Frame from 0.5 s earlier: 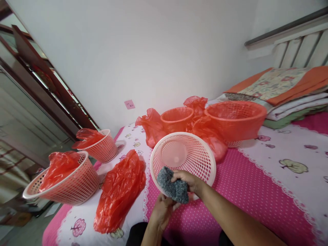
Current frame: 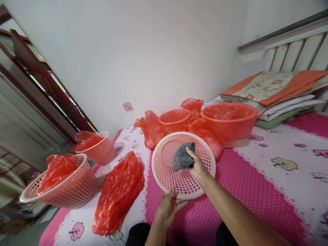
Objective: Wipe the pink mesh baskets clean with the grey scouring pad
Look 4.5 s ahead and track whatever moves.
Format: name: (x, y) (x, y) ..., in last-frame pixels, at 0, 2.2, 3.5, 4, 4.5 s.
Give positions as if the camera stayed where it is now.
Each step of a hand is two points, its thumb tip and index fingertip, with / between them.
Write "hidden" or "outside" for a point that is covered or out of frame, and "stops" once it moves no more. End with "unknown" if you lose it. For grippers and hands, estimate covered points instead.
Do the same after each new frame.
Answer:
pale pink mesh basket: (183, 165) (187, 177) (181, 170) (180, 170) (185, 171)
grey scouring pad: (183, 156) (175, 178) (174, 189) (168, 185) (175, 163)
left hand: (179, 191)/(178, 193) (180, 207)/(179, 205) (179, 204)/(176, 191) (183, 196)/(177, 186) (178, 196)/(174, 199)
right hand: (184, 150)/(182, 150) (180, 185)/(176, 184) (175, 189)/(170, 189) (170, 185)/(163, 178) (178, 164)/(177, 161)

